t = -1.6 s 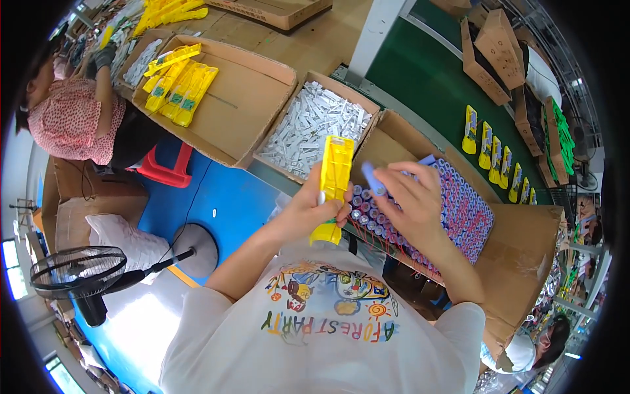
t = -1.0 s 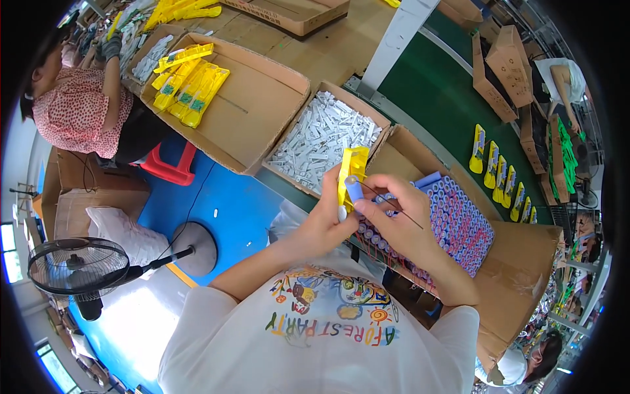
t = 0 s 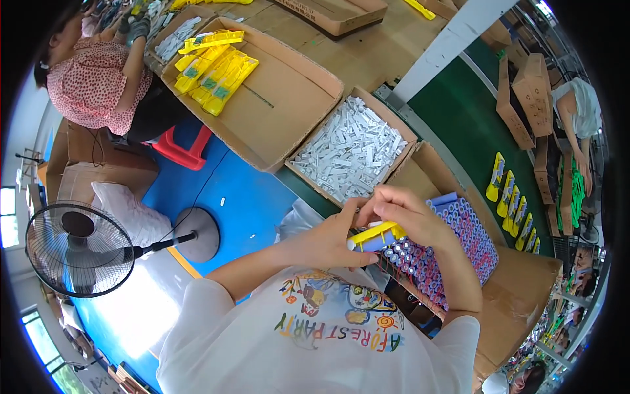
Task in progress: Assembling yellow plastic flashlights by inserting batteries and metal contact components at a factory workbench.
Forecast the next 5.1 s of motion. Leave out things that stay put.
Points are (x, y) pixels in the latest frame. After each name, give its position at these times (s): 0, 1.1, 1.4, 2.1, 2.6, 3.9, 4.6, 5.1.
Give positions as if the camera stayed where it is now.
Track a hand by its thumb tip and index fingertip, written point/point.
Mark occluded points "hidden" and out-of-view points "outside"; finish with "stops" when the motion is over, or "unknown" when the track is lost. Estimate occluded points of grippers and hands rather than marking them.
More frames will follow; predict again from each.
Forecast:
yellow flashlight shell: (375, 234) (335, 186) (426, 170) (498, 173) stops
yellow flashlight shell: (231, 86) (231, 86) (231, 86) (366, 141) (388, 190) (364, 214) (375, 200) (371, 195)
purple cylindrical battery: (378, 242) (339, 173) (437, 157) (502, 168) stops
purple cylindrical battery: hidden hidden hidden hidden hidden (387, 195) (391, 202) (375, 202)
left hand: (373, 256)/(369, 206) (347, 186)/(350, 167) (345, 170)/(356, 152) (371, 132)/(377, 126) (385, 202)/(393, 178) (365, 227)/(376, 202) (377, 219)/(382, 194) (364, 228)/(371, 189)
right hand: (376, 203)/(379, 219) (357, 150)/(363, 150) (451, 132)/(446, 122) (408, 175)/(401, 157) (394, 201)/(397, 197) (397, 231)/(398, 215) (392, 212)/(399, 204) (368, 208)/(380, 212)

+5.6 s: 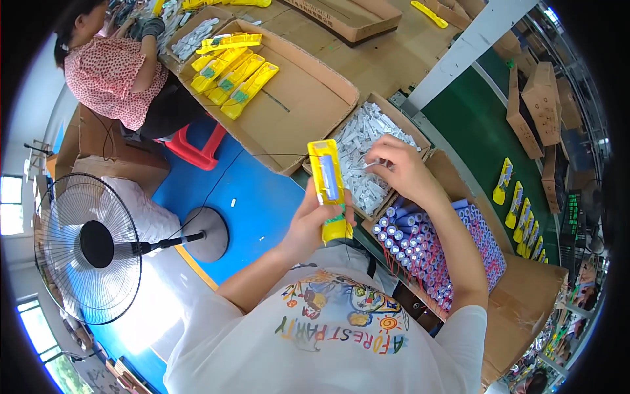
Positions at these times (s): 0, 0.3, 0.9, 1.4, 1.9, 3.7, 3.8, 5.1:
yellow flashlight shell: (330, 192) (356, 202) (357, 199) (369, 219) (398, 223) (507, 187) stops
yellow flashlight shell: (249, 90) (249, 90) (249, 90) (249, 90) (249, 90) (272, 104) (282, 108) (376, 198)
purple cylindrical battery: (329, 177) (361, 192) (363, 200) (387, 216) (414, 212) (509, 181) stops
purple cylindrical battery: hidden hidden hidden hidden hidden (364, 219) (364, 219) (397, 213)
small white plastic piece: (372, 164) (386, 170) (378, 182) (422, 191) (446, 181) hidden hidden hidden
left hand: (338, 208)/(335, 176) (361, 207)/(363, 196) (363, 215)/(363, 191) (393, 230)/(403, 207) (428, 220)/(430, 207) (259, 109)/(250, 93) (268, 112)/(260, 93) (379, 216)/(380, 175)
right hand: (370, 173)/(371, 163) (383, 181)/(391, 167) (387, 177)/(402, 162) (426, 200)/(422, 185) (448, 186)/(442, 180) (509, 161)/(508, 159) (513, 160)/(512, 158) (407, 222)/(406, 205)

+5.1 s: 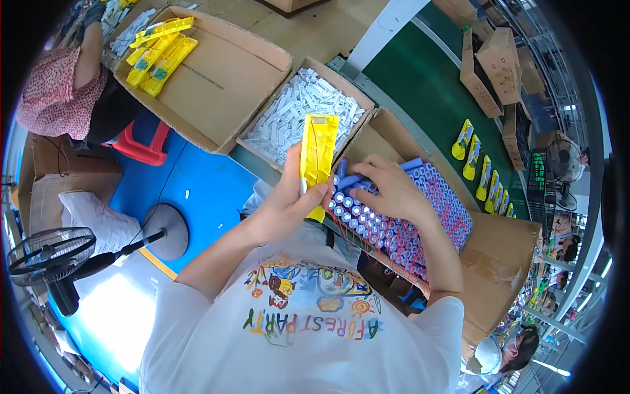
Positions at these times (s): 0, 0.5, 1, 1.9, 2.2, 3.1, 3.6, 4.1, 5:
yellow flashlight shell: (317, 165) (322, 182) (305, 164) (304, 172) (338, 172) (477, 145) stops
yellow flashlight shell: (168, 66) (168, 66) (168, 66) (168, 66) (168, 66) (252, 85) (301, 123) (306, 132) (320, 155)
purple cylindrical battery: (349, 181) (376, 147) (327, 152) (322, 159) (358, 162) (474, 136) stops
left hand: (323, 185)/(319, 142) (341, 195)/(335, 151) (325, 187)/(319, 138) (322, 175)/(321, 152) (333, 184)/(340, 148) (260, 89)/(263, 75) (297, 125)/(312, 104) (305, 130)/(315, 112) (315, 165)/(324, 139)
right hand: (358, 189)/(355, 171) (374, 158)/(377, 144) (340, 179)/(317, 169) (334, 135)/(334, 112) (383, 117)/(375, 108) unknown

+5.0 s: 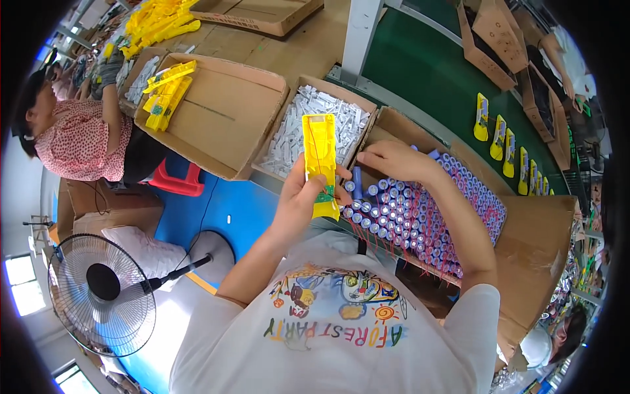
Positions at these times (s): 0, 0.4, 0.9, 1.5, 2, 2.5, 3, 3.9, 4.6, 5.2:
yellow flashlight shell: (321, 165) (329, 190) (326, 188) (245, 181) (272, 173) (306, 171) (479, 109) (477, 123) stops
yellow flashlight shell: hidden hidden (216, 118) (216, 118) (216, 118) (216, 118) (229, 103) (316, 152) (328, 160) (333, 171)
purple cylindrical battery: (357, 182) (361, 184) (333, 162) (255, 162) (277, 155) (314, 162) (485, 100) (477, 114) stops
small white plastic piece: hidden hidden hidden (306, 156) (325, 162) (324, 131) hidden hidden hidden hidden
left hand: (323, 176)/(328, 150) (334, 190)/(340, 168) (341, 191)/(341, 157) (259, 180)/(272, 157) (297, 166)/(299, 151) (322, 177)/(325, 164) (219, 121)/(208, 103) (325, 172)/(325, 136) (334, 176)/(338, 150) (340, 181)/(346, 160)
right hand: (360, 170)/(369, 169) (365, 182)/(369, 168) (354, 196)/(337, 188) (317, 159)/(313, 150) (326, 162)/(335, 150) (329, 137)/(345, 148) (491, 90)/(490, 84) (350, 171)/(350, 163) (374, 188)/(375, 175) (360, 191)/(344, 176)

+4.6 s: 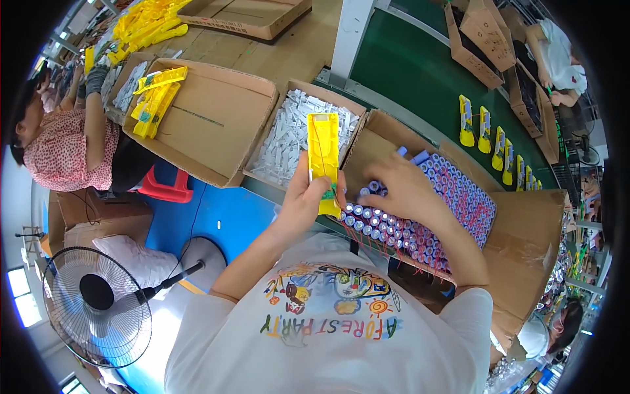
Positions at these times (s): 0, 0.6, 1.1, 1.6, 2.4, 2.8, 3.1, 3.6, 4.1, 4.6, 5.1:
yellow flashlight shell: (324, 164) (330, 176) (285, 172) (265, 181) (456, 86) (463, 118) stops
yellow flashlight shell: (161, 79) (161, 79) (161, 79) (161, 79) (161, 79) (176, 77) (315, 136) (315, 157) (339, 165) (336, 172) (340, 177)
purple cylindrical battery: hidden (343, 159) (282, 144) (261, 164) (465, 79) (466, 111) stops
purple cylindrical battery: hidden hidden hidden hidden hidden hidden hidden hidden hidden (375, 180) (341, 157)
left hand: (329, 180)/(331, 154) (334, 185)/(339, 163) (293, 180)/(302, 162) (279, 184)/(282, 162) (206, 92)/(209, 79) (171, 92)/(167, 77) (329, 153)/(331, 128) (318, 151)/(328, 145) (340, 176)/(342, 149) (337, 184)/(342, 161) (344, 187)/(345, 165)
right hand: (367, 191)/(368, 178) (355, 195)/(339, 180) (310, 185)/(286, 171) (288, 111)/(289, 107) (473, 65)/(471, 64) (471, 98)/(467, 91) (365, 153)/(346, 137) (351, 196)/(342, 193) (348, 179)/(354, 177) (377, 184)/(377, 170) (359, 189)/(348, 178)

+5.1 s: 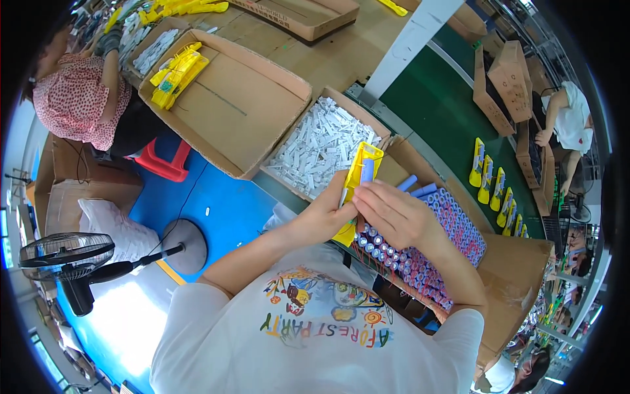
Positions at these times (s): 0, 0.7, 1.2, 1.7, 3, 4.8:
yellow flashlight shell: (356, 192) (280, 176) (305, 186) (334, 180) (478, 163) (478, 163)
yellow flashlight shell: hidden hidden hidden hidden (266, 106) (348, 178)
purple cylindrical battery: (366, 174) (266, 157) (296, 173) (334, 169) (482, 158) (482, 158)
small white plastic piece: hidden hidden (334, 144) (353, 151) hidden hidden
left hand: (356, 202)/(360, 181) (291, 181)/(298, 161) (316, 190)/(321, 175) (342, 193)/(340, 178) (247, 101)/(243, 92) (349, 196)/(352, 162)
right hand: (373, 207)/(367, 195) (329, 150)/(328, 149) (342, 153)/(343, 141) (358, 153)/(370, 128) (440, 193)/(434, 178) (357, 201)/(361, 197)

